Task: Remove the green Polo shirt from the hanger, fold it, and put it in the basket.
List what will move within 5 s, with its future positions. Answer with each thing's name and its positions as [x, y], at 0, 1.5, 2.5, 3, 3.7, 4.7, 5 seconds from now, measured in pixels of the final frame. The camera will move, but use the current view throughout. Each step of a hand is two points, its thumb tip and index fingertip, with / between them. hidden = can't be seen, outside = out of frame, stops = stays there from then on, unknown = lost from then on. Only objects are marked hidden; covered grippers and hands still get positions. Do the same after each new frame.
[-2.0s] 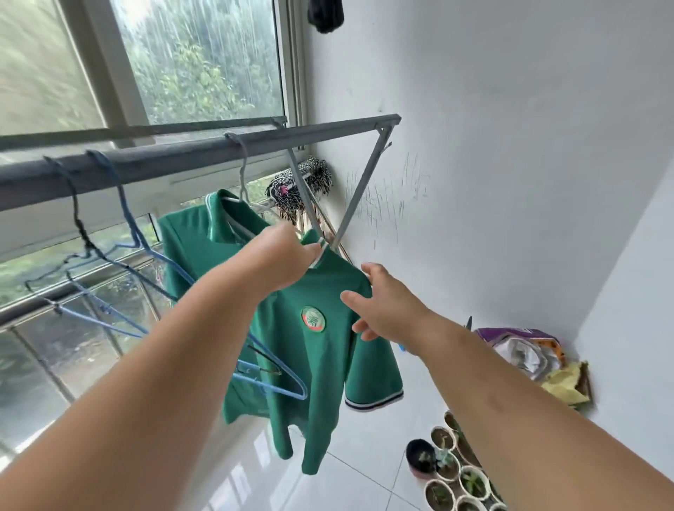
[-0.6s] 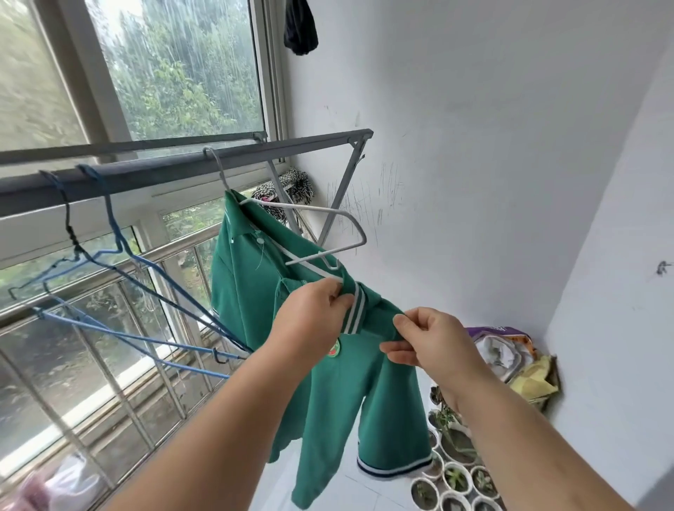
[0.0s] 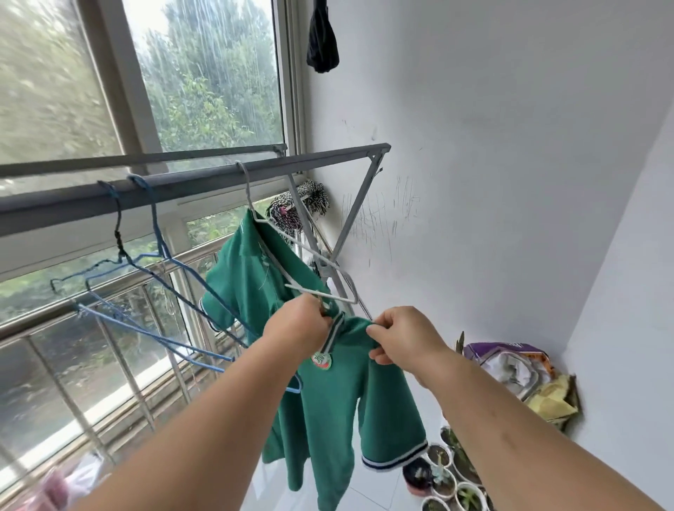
green polo shirt: [329, 374] [446, 461] [488, 488] [473, 436] [451, 454] [451, 442] [463, 438]
left hand: [327, 315]/[322, 328] [416, 375]/[423, 363] [435, 370]/[452, 394] [423, 318]/[431, 319] [360, 352]/[383, 354] [441, 358]/[438, 345] [433, 357]/[436, 366]
right hand: [373, 324]/[373, 335] [475, 427]/[481, 427] [444, 358]/[448, 371] [458, 333]/[455, 334] [477, 346]/[481, 352] [441, 356]/[449, 350] [470, 328]/[471, 325]

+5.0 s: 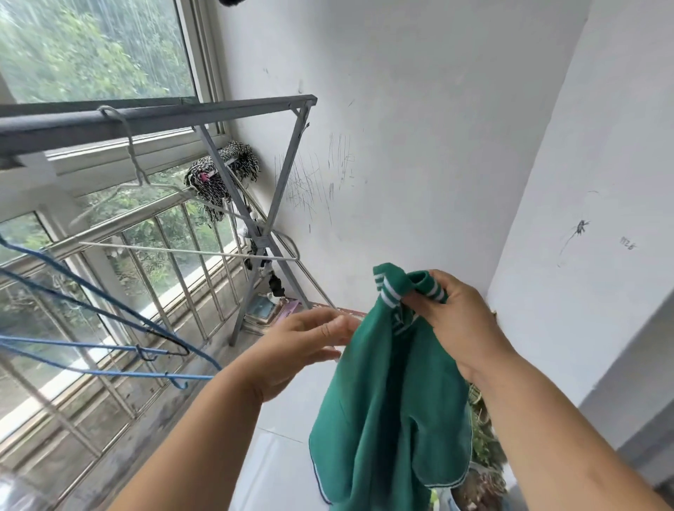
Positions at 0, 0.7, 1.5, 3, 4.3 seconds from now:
green polo shirt: [392, 400] [401, 380] [407, 388] [425, 412] [383, 411]
left hand: [358, 324]/[364, 332] [417, 331]/[410, 321] [444, 337]/[420, 336] [342, 346]/[359, 344] [362, 322]/[364, 330]
right hand: [395, 288]/[397, 285] [423, 291]/[396, 292] [409, 292]/[406, 286] [409, 326]/[412, 316] [388, 317]/[383, 315]

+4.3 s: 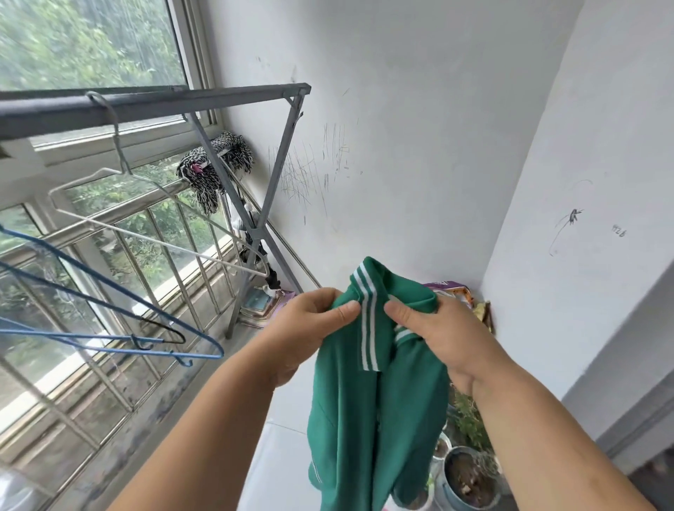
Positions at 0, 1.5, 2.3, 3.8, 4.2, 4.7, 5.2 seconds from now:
green polo shirt: [379, 395] [391, 406] [379, 434] [363, 454] [354, 465] [340, 465] [355, 469]
left hand: [358, 309]/[360, 316] [371, 340]/[382, 355] [349, 372]/[350, 375] [356, 371]/[355, 377] [360, 373]/[356, 385] [355, 380]/[348, 391] [360, 368]/[359, 362]
right hand: [384, 303]/[379, 301] [400, 277]/[400, 292] [369, 346]/[365, 344] [369, 374]/[366, 365] [364, 375]/[363, 369] [363, 380]/[352, 377] [358, 372]/[362, 373]

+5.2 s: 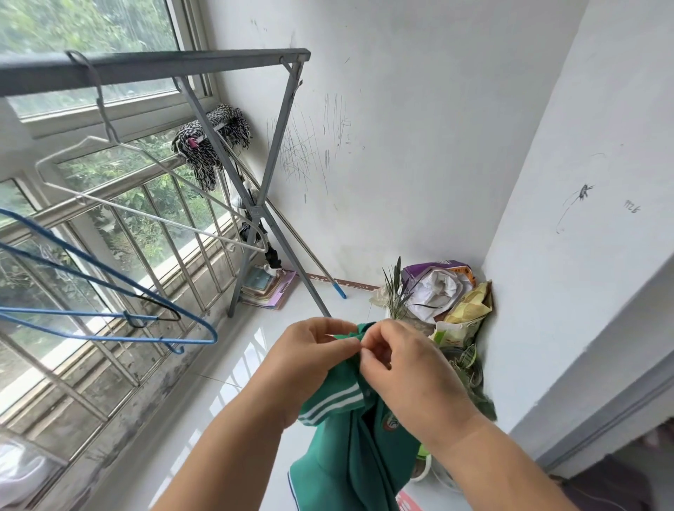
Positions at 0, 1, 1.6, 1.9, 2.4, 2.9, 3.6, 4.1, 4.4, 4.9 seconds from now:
green polo shirt: [356, 443] [377, 394] [368, 367] [355, 340] [353, 352] [370, 356] [370, 353] [371, 364] [383, 367] [378, 361]
left hand: [362, 344]/[360, 338] [373, 333]/[380, 332] [370, 267]/[376, 256] [372, 249]/[383, 246] [324, 233]/[331, 222] [319, 250]/[330, 254] [332, 242]/[331, 252] [334, 247]/[328, 260] [352, 284]/[352, 264] [346, 249]/[325, 266]
right hand: [359, 348]/[364, 349] [424, 292]/[424, 295] [403, 346]/[409, 351] [435, 276]/[431, 281] [418, 262]/[391, 278] [433, 288]/[423, 277] [453, 252]/[437, 256] [435, 294]/[427, 271] [441, 290]/[433, 277] [427, 270]/[432, 278]

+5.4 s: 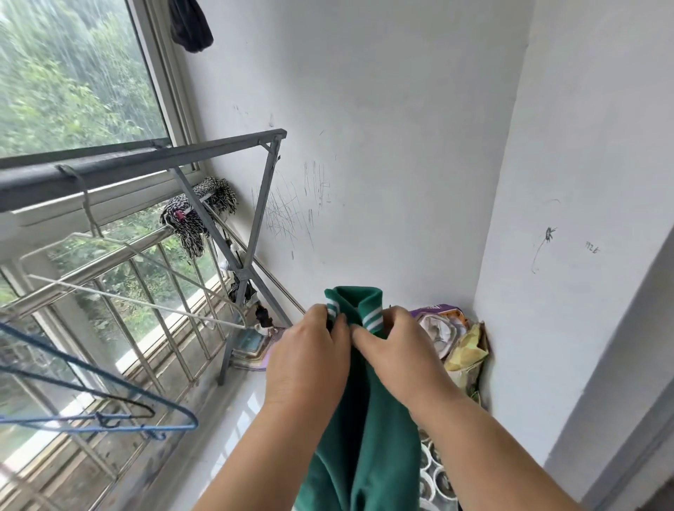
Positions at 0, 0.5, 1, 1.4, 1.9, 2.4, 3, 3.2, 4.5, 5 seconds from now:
green polo shirt: [363, 421] [345, 424] [355, 407] [392, 410] [397, 404] [367, 421] [380, 429] [375, 426] [375, 433] [365, 415]
left hand: [340, 305]/[330, 325] [351, 309]/[345, 317] [341, 317]/[356, 306] [352, 374]/[349, 365] [362, 376]/[358, 351] [362, 395]/[360, 387] [344, 382]/[334, 387] [333, 373]/[320, 383] [301, 382]/[307, 392] [329, 372]/[325, 357]
right hand: [351, 320]/[365, 319] [346, 342]/[324, 319] [341, 333]/[343, 320] [355, 329]/[359, 322] [363, 314]/[370, 315] [408, 332]/[390, 315] [403, 321]/[403, 317] [403, 320]/[402, 316] [401, 312]/[395, 307] [414, 298]/[406, 291]

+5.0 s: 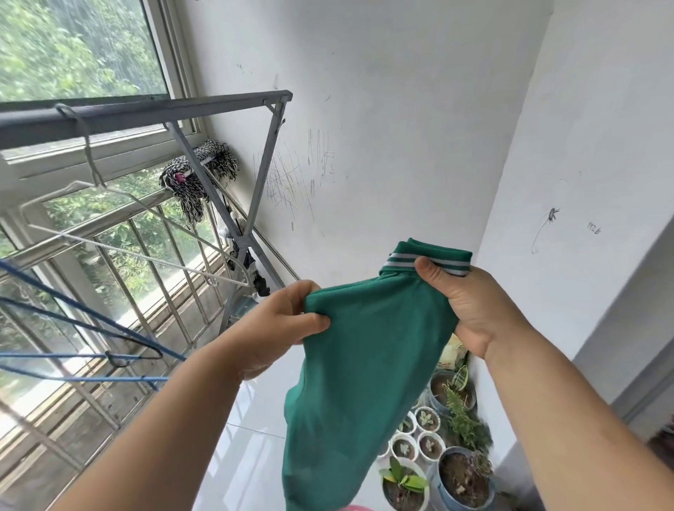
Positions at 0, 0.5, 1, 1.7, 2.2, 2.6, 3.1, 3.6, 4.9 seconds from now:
green polo shirt: [363, 369] [368, 398] [370, 423] [379, 406] [363, 411] [346, 409] [350, 431] [344, 430] [381, 474]
left hand: [330, 327]/[327, 314] [336, 332]/[346, 311] [343, 340]/[358, 320] [351, 350]/[354, 324] [348, 346]/[352, 344] [322, 347]/[330, 348] [313, 353]/[293, 342] [305, 360]/[314, 362] [335, 425]/[337, 408]
right hand: [418, 260]/[410, 256] [390, 294]/[425, 274] [324, 359]/[348, 348] [335, 329]/[352, 329] [394, 321]/[403, 348] [396, 358]/[384, 357] [382, 378]/[393, 338] [393, 364]/[393, 352] [395, 422]/[405, 415]

